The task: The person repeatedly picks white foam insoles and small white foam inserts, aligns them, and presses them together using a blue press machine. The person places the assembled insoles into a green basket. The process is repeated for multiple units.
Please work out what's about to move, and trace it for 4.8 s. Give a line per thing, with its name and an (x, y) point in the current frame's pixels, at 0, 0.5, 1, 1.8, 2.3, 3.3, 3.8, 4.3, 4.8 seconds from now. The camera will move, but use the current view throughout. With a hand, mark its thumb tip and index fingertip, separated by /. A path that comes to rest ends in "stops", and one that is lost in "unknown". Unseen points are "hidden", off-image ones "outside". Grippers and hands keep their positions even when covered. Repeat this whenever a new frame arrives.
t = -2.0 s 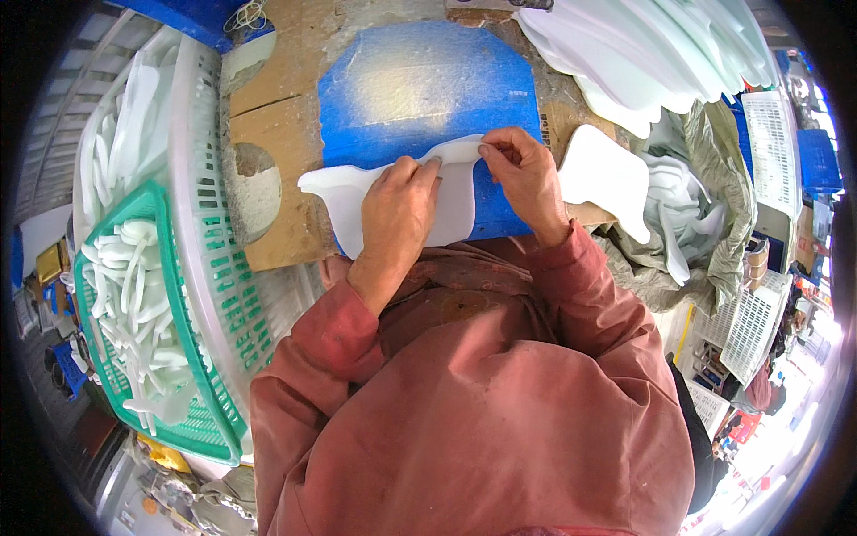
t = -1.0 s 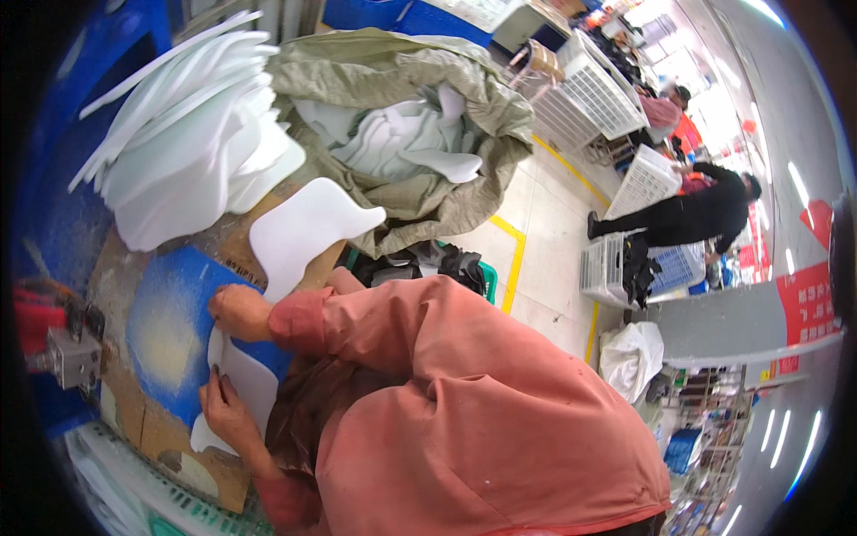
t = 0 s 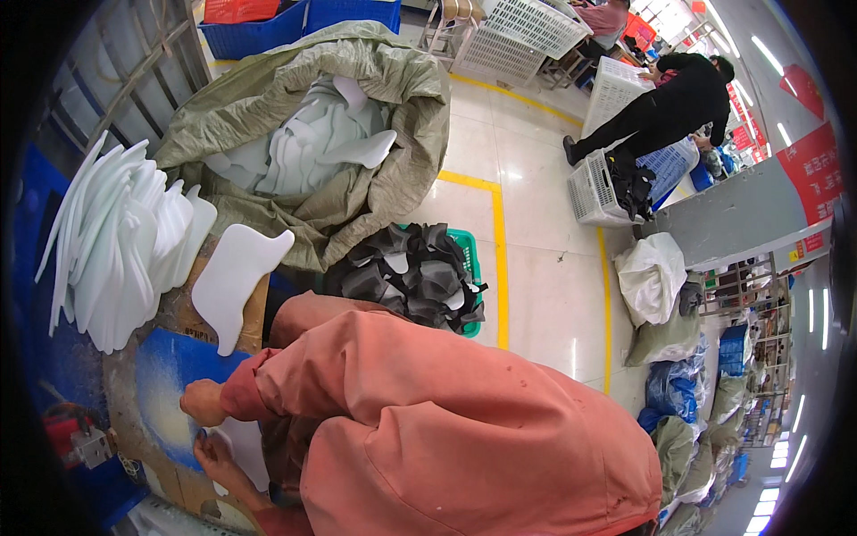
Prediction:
white winged foam panel: (241, 453) (227, 458) (224, 403) (251, 380) (259, 379) (256, 390) (259, 398) (229, 432) outside
narrow curved white foam insert: (200, 435) (192, 448) (207, 398) (234, 379) (243, 375) (234, 384) (227, 406) (210, 431) outside
left hand: (211, 437)/(199, 431) (206, 450)/(189, 434) (218, 443)/(210, 430) (218, 436)/(217, 421) (223, 434)/(216, 413) (215, 424)/(208, 396) (222, 433)/(223, 396) (221, 472)/(206, 452) outside
right hand: (204, 419)/(200, 414) (194, 444)/(184, 443) (208, 366)/(194, 362) (248, 328)/(233, 320) (256, 328)/(242, 318) (254, 336)/(232, 309) (296, 448)/(229, 408) (316, 443)/(288, 454) (293, 444)/(282, 452)

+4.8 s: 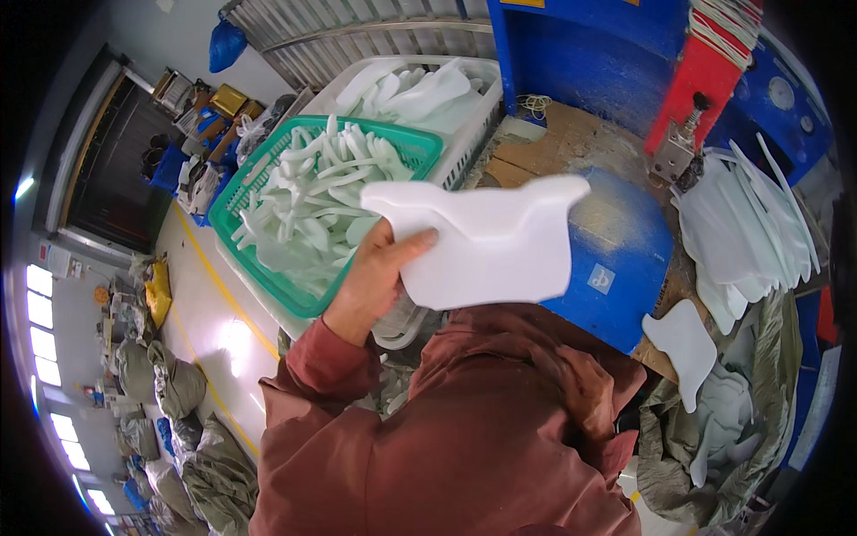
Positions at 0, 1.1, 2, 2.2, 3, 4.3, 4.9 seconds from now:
white winged foam panel: (684, 346) (684, 346) (685, 351) (652, 357) (589, 283) (581, 220) (626, 224)
left hand: (430, 235)/(437, 215) (307, 104)/(308, 109) (624, 268)/(666, 244) (647, 372)/(695, 329) (563, 270)/(561, 244) (535, 182)/(539, 172) (586, 190)/(589, 183)
right hand: (565, 366)/(562, 351) (631, 351)/(641, 331) (689, 389)/(699, 384) (667, 388)/(677, 378) (637, 319)/(637, 299) (646, 220)/(643, 203) (687, 230)/(692, 219)

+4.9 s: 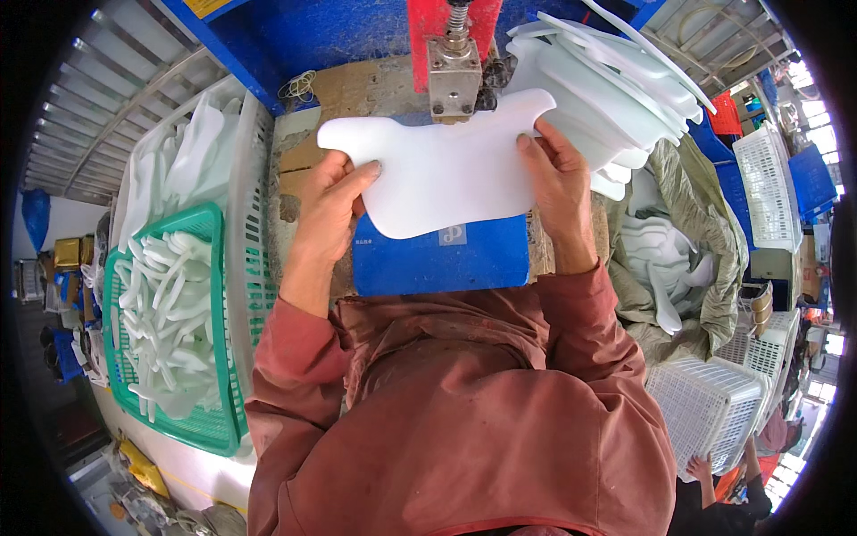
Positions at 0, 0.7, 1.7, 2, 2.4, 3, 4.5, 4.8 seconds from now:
white winged foam panel: (445, 172) (435, 159) (520, 196) (536, 207) (466, 235) (462, 250) stops
narrow curved white foam insert: hidden hidden hidden hidden hidden hidden (427, 260) (456, 296)
left hand: (376, 167)/(379, 153) (369, 146)/(370, 132) (447, 178)/(453, 153) (469, 182)/(473, 165) (401, 214)/(403, 197) (364, 331)/(356, 291) (422, 282)/(413, 245) (433, 294)/(426, 264)
right hand: (522, 139)/(523, 120) (516, 118)/(519, 103) (597, 181)/(604, 163) (609, 197)/(616, 179) (539, 237)/(539, 239) (515, 244)/(524, 243) (416, 311)/(426, 264) (467, 328)/(457, 282)

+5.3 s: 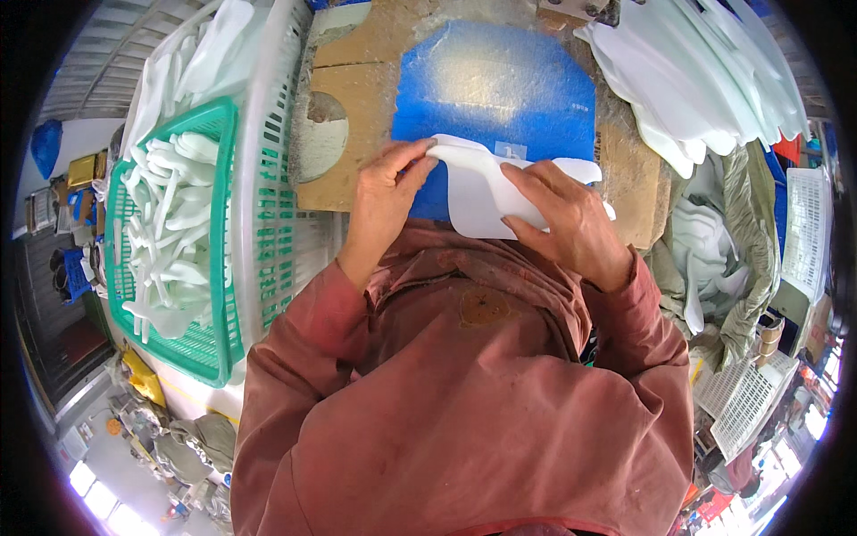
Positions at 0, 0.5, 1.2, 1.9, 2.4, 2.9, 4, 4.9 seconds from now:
narrow curved white foam insert: (512, 185) (502, 179) (502, 174) (508, 177) (517, 177) (515, 179) (508, 168) (518, 160)
left hand: (430, 163)/(430, 143) (431, 149)/(429, 136) (435, 146)/(427, 141) (478, 163)/(485, 144) (489, 182)/(491, 159) (488, 182)/(491, 159) (541, 200)/(550, 176) (529, 174)/(535, 161)
right hand: (520, 221)/(508, 168) (501, 203)/(495, 158) (500, 196)/(490, 159) (532, 194)/(529, 177) (572, 177)/(575, 164) (563, 172)/(571, 159) (591, 178)/(591, 179) (575, 165)/(583, 167)

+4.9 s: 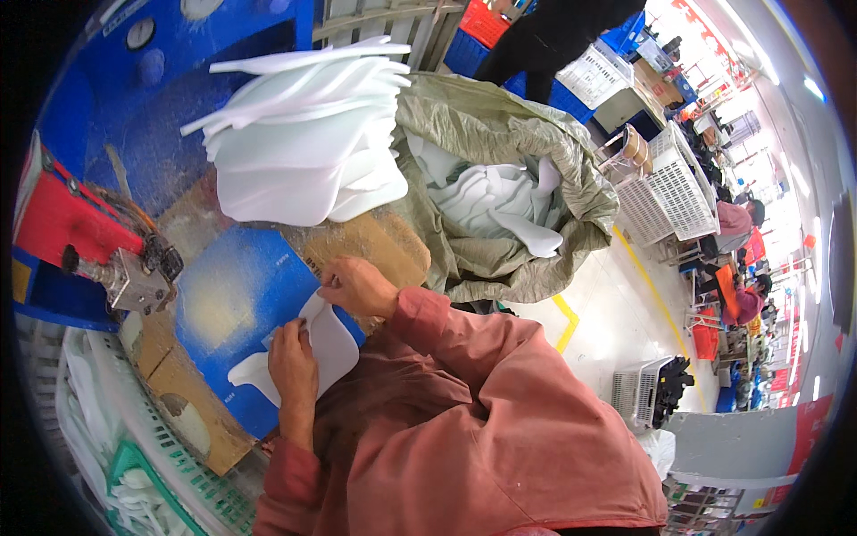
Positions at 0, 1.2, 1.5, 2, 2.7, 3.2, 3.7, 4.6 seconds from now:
white winged foam panel: (308, 356) (317, 336) (289, 356) (69, 404) (91, 387) hidden hidden hidden
narrow curved white foam insert: (288, 332) (302, 334) (273, 359) (55, 402) hidden hidden hidden hidden
white winged foam panel: (311, 58) (311, 58) (311, 58) (311, 58) (311, 58) outside (286, 330) (205, 387)
left hand: (303, 332)/(299, 320) (299, 364)/(289, 339) (241, 413)/(233, 396) (80, 451)/(85, 452) (99, 421)/(82, 412) (180, 421)/(158, 378) (255, 377)/(233, 349) (181, 435)/(154, 409)
right hand: (321, 293)/(329, 285) (327, 315)/(314, 308) (323, 296)/(310, 284) (326, 308)/(309, 296) (326, 66)/(341, 19) outside (344, 404)/(324, 384) (211, 316)/(205, 319)

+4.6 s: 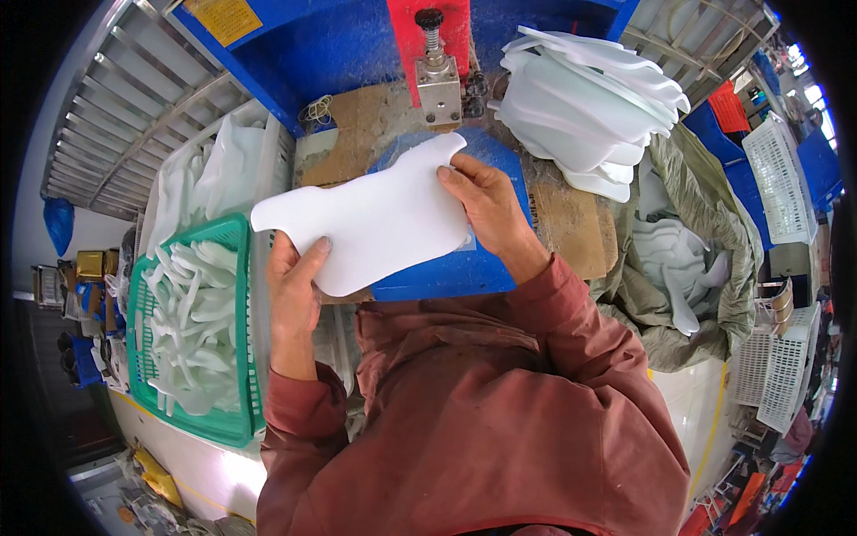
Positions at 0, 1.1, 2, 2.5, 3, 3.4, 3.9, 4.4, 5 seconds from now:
white winged foam panel: (375, 225) (448, 166) (500, 184) (533, 201) (531, 217) (488, 262) (475, 270) (489, 270) (489, 270)
narrow curved white foam insert: hidden hidden hidden hidden hidden hidden hidden (196, 249) (468, 275)
left hand: (326, 242)/(314, 206) (391, 167)/(393, 157) (434, 182)/(429, 149) (473, 195)/(470, 166) (466, 226)/(453, 216) (205, 306)/(196, 285) (151, 274)/(141, 270) (154, 235)/(144, 222) (419, 249)/(426, 222)
right hand: (444, 173)/(431, 173) (519, 125)/(516, 124) (571, 150)/(568, 139) (605, 179)/(603, 168) (590, 207)/(582, 198) (560, 237)/(558, 233) (547, 243)/(545, 230) (462, 261)/(478, 202) (480, 311)/(484, 254)

